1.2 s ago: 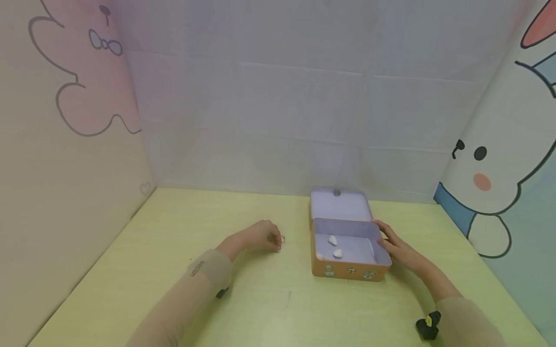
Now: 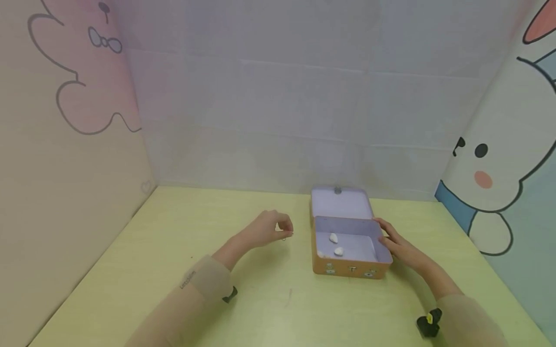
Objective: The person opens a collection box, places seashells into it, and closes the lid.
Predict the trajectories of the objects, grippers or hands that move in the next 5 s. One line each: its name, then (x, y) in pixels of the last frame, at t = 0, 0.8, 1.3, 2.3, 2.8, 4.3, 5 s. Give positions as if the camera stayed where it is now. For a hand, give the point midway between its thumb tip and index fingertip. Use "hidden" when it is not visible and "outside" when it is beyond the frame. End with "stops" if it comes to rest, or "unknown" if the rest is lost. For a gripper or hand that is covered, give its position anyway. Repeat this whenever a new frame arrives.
tiny pale seashell: (290, 232) (310, 227) (326, 232) (331, 252) stops
left hand: (290, 234) (310, 227) (325, 233) (325, 231) (315, 230) (284, 230) (283, 234)

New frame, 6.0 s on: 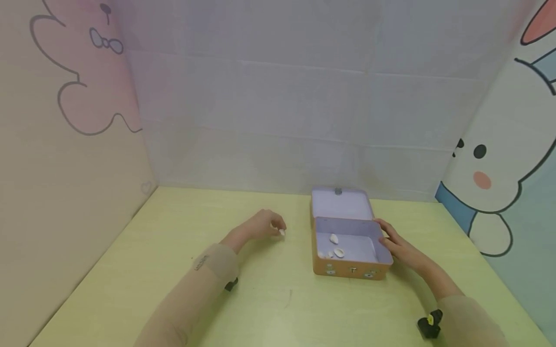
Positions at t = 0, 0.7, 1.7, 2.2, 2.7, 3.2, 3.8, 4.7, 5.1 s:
small white seashell: (281, 232) (288, 223) (310, 224) (324, 230) (327, 233) (340, 245) stops
left hand: (281, 233) (288, 224) (310, 224) (323, 230) (326, 229) (323, 227) (320, 229) stops
right hand: (375, 229) (375, 229) (375, 228) (375, 228) (375, 228) (375, 228) (376, 228) (375, 214) (374, 210)

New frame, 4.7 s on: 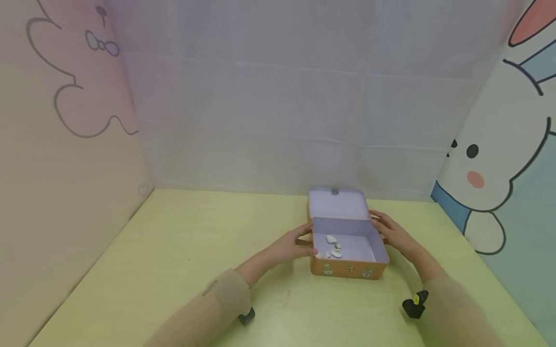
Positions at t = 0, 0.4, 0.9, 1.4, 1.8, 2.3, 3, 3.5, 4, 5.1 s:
right hand: (370, 215) (370, 212) (367, 210) (367, 208) (368, 206) (371, 201) (379, 195) (382, 197) (384, 204) (385, 219)

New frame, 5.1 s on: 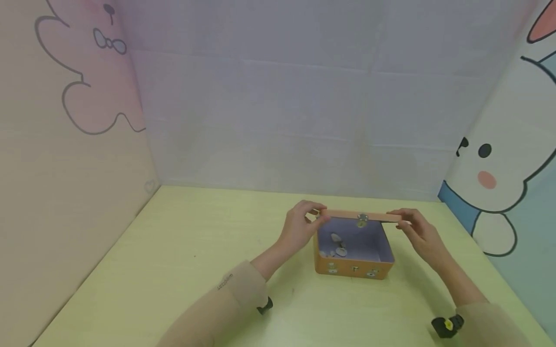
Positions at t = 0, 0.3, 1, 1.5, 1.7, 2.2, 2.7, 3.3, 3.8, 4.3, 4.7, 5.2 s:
left hand: (327, 213) (327, 213) (328, 214) (329, 216) (329, 218) (329, 227) (327, 241) (324, 252) (322, 255) stops
right hand: (395, 217) (387, 218) (369, 217) (368, 220) (368, 223) (366, 234) (364, 245) (360, 255) (354, 259) (354, 260) stops

